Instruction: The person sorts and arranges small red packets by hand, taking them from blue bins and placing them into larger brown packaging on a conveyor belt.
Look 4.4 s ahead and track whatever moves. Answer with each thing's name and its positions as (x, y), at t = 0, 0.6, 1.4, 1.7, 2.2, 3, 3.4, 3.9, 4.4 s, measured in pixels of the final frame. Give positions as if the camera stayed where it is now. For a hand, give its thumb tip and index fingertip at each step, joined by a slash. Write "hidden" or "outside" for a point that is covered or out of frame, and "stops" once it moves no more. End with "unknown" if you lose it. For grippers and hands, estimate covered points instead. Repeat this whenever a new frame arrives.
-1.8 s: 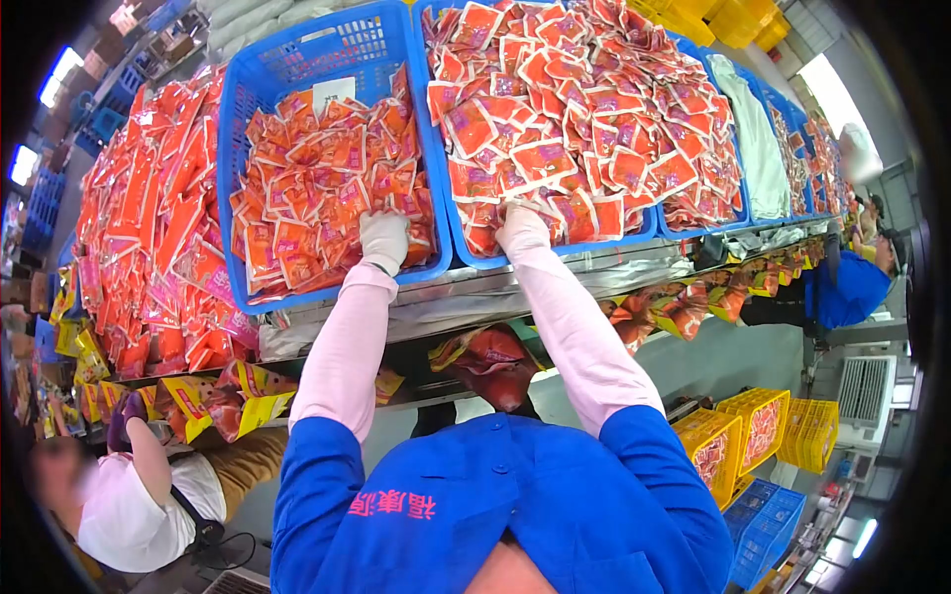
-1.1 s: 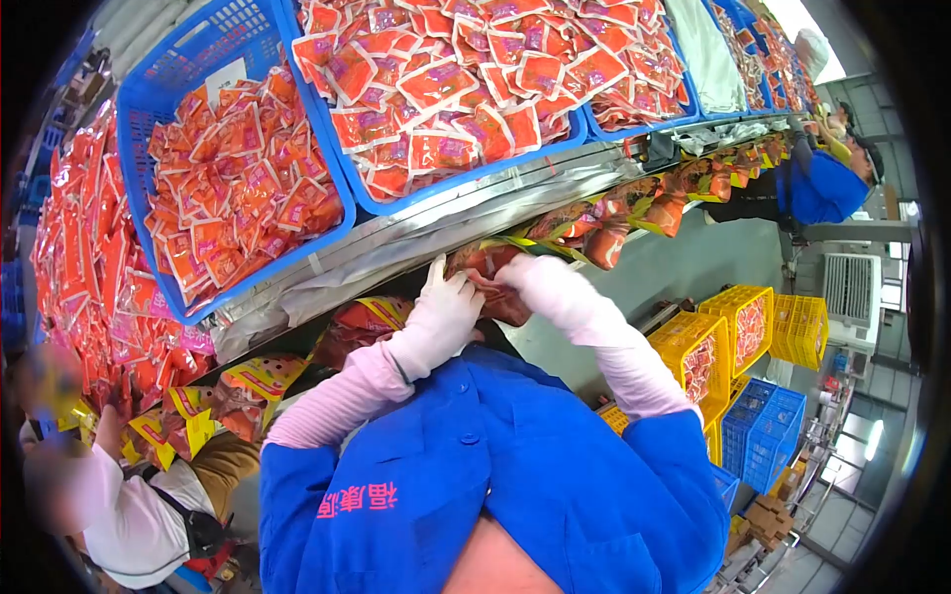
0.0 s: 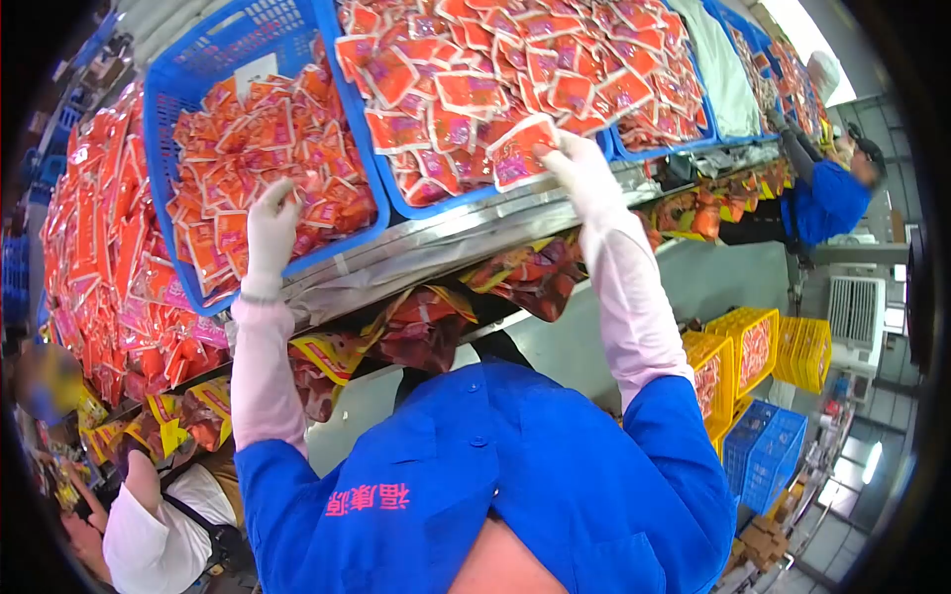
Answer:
red packet with white border: hidden hidden (561, 144) (505, 276) hidden hidden hidden hidden hidden
red packet with white border: hidden hidden hidden hidden hidden hidden hidden (424, 176) (572, 261)
left hand: (294, 199)/(302, 188) (462, 330)/(457, 331) (373, 213)/(372, 203) (498, 323)/(496, 314) (391, 261)/(384, 253) (537, 319)/(534, 298) (476, 319)/(475, 318) (320, 204)/(322, 204) (529, 309)/(532, 295)
right hand: (534, 148)/(525, 139) (473, 327)/(475, 326) (568, 145)/(553, 138) (530, 298)/(519, 287) (448, 276)/(451, 278) (565, 280)/(557, 269) (481, 311)/(482, 310) (444, 169)/(443, 159) (578, 269)/(572, 258)

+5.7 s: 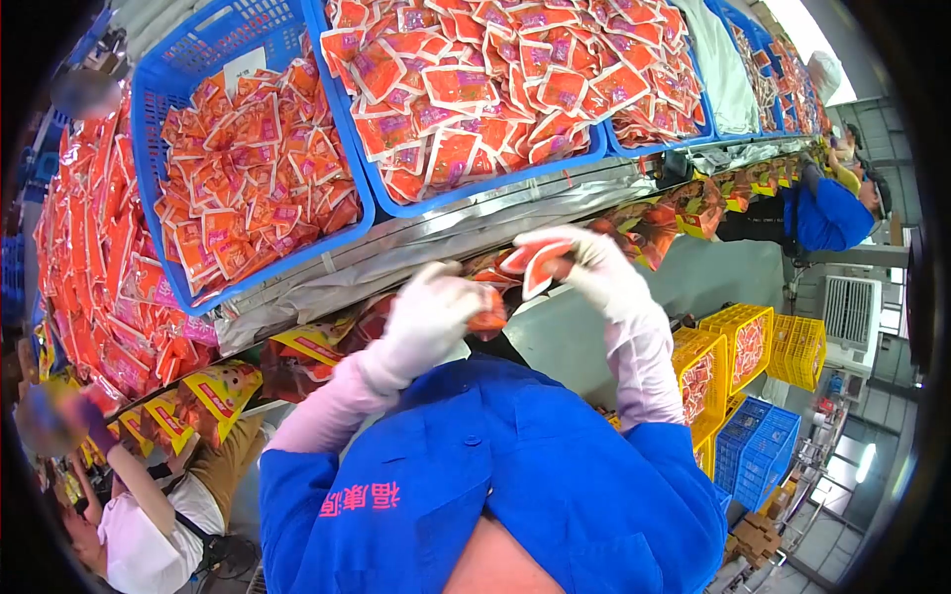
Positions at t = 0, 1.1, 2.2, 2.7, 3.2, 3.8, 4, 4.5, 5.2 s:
red packet with white border: hidden hidden hidden hidden hidden hidden (480, 157) (406, 334) hidden
left hand: (470, 312)/(477, 304) (280, 209)/(278, 203) (282, 247)/(275, 238) (393, 324)/(398, 319) (386, 339)/(383, 330) (241, 235)/(234, 227) (242, 229)/(239, 230) (399, 365)/(405, 351) (252, 253)/(238, 245)
right hand: (544, 271)/(519, 243) (457, 160)/(465, 139) (411, 120)/(395, 87) (474, 161)/(461, 144) (393, 338)/(392, 329) (474, 156)/(477, 149) (489, 173)/(491, 157) (430, 322)/(429, 317) (421, 179)/(417, 144)

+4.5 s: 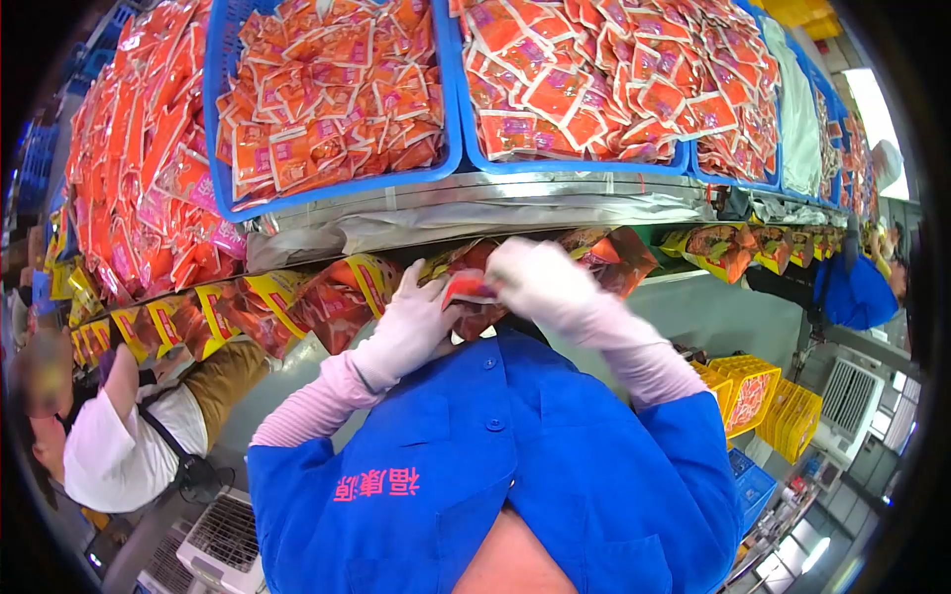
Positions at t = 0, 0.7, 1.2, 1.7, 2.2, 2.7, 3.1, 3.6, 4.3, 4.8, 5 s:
red packet with white border: hidden (501, 128) (505, 242) hidden hidden hidden hidden hidden hidden hidden hidden
red packet with white border: hidden hidden hidden hidden (524, 90) (617, 246) hidden hidden hidden hidden hidden
small orange-red packet: hidden hidden hidden hidden hidden hidden hidden hidden hidden (368, 96) (442, 152)
red packet with white border: hidden hidden hidden hidden hidden hidden hidden hidden hidden (612, 68) (528, 159)
left hand: (449, 318)/(459, 306) (310, 171)/(296, 160) (491, 315)/(498, 288) (355, 209)/(345, 202) (324, 159)/(329, 146) (574, 313)/(582, 287) (512, 303)/(511, 302) (315, 144)/(306, 131) (366, 89)/(374, 73) (346, 96)/(354, 77) (423, 134)/(428, 125)
right hand: (499, 282)/(497, 276) (511, 141)/(514, 106) (517, 274)/(516, 273) (457, 255)/(451, 247) (501, 137)/(500, 113) (631, 243)/(631, 217) (499, 286)/(496, 279) (520, 127)/(535, 127) (521, 118)/(536, 82) (609, 79)/(613, 62) (538, 178)/(515, 146)

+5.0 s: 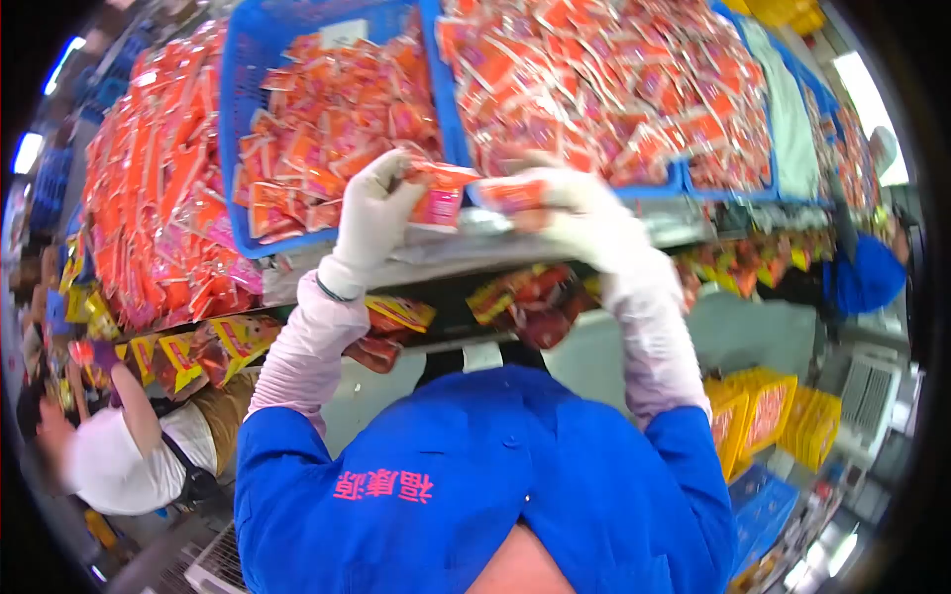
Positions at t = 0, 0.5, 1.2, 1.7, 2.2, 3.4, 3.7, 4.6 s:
red packet with white border: hidden hidden (537, 160) (604, 282) hidden hidden hidden hidden
small orange-red packet: hidden hidden hidden (440, 207) (440, 207) (539, 307) hidden hidden
left hand: (420, 177)/(424, 169) (468, 340)/(466, 338) (366, 206)/(368, 193) (525, 337)/(533, 318) (462, 336)/(460, 335) (516, 328)/(531, 301) (476, 332)/(475, 332) (505, 320)/(521, 294)
right hand: (523, 213)/(500, 184) (480, 319)/(484, 318) (546, 161)/(541, 145) (610, 284)/(604, 266) (476, 332)/(482, 330) (582, 232)/(570, 218) (481, 316)/(485, 315) (562, 157)/(554, 145)

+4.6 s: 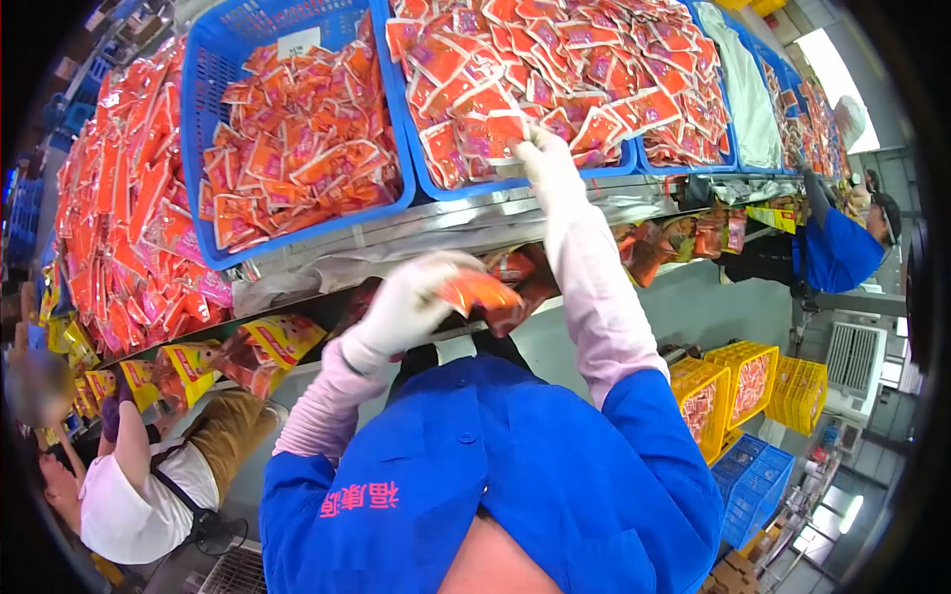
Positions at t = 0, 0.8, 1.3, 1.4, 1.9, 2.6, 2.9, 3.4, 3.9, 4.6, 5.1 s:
red packet with white border: hidden (432, 150) (455, 147) (464, 133) (462, 272) hidden hidden hidden hidden hidden hidden
small orange-red packet: hidden hidden (362, 181) (370, 174) (421, 222) (384, 338) (425, 318) hidden hidden hidden hidden
red packet with white border: hidden hidden hidden hidden hidden hidden hidden hidden (484, 126) (476, 269) hidden
left hand: (463, 304)/(476, 277) (384, 260)/(379, 239) (344, 181)/(342, 178) (342, 180)/(343, 177) (408, 217)/(419, 214) (382, 326)/(387, 315) (398, 286)/(405, 278) (457, 329)/(457, 327) (347, 204)/(338, 191) (463, 337)/(465, 315) (398, 351)/(392, 350)
right hand: (511, 142)/(502, 132) (434, 295)/(425, 286) (463, 161)/(468, 134) (464, 168)/(455, 143) (492, 286)/(468, 259) (457, 260)/(454, 247) (501, 159)/(506, 138) (501, 294)/(502, 291) (470, 163)/(465, 138) (484, 272)/(473, 258) (426, 328)/(426, 321)

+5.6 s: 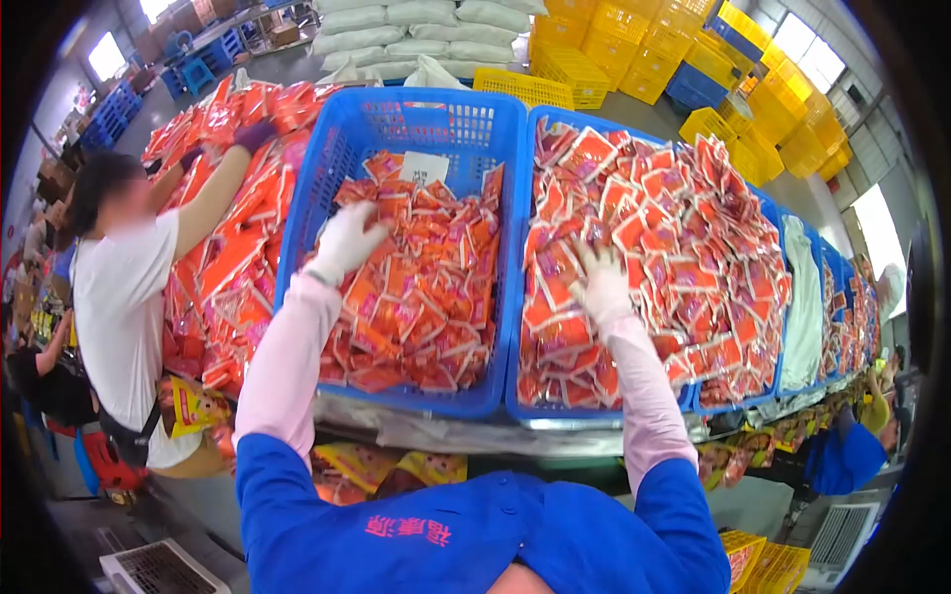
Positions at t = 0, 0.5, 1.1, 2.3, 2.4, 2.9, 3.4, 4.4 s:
small orange-red packet: hidden hidden hidden hidden hidden hidden (456, 355) (297, 468)
left hand: (388, 224)/(374, 204) (458, 253)/(459, 237) (431, 382)/(449, 364) (476, 373)/(476, 360) (477, 374)/(475, 361) (489, 360)/(488, 334) (448, 369)/(439, 346) (290, 477)/(289, 475)
right hand: (563, 277)/(578, 237) (553, 276)/(568, 240) (715, 272)/(738, 263) (694, 223)/(697, 199) (653, 266)/(655, 237) (572, 376)/(578, 332) (564, 395)/(569, 373) (358, 497)/(361, 491)

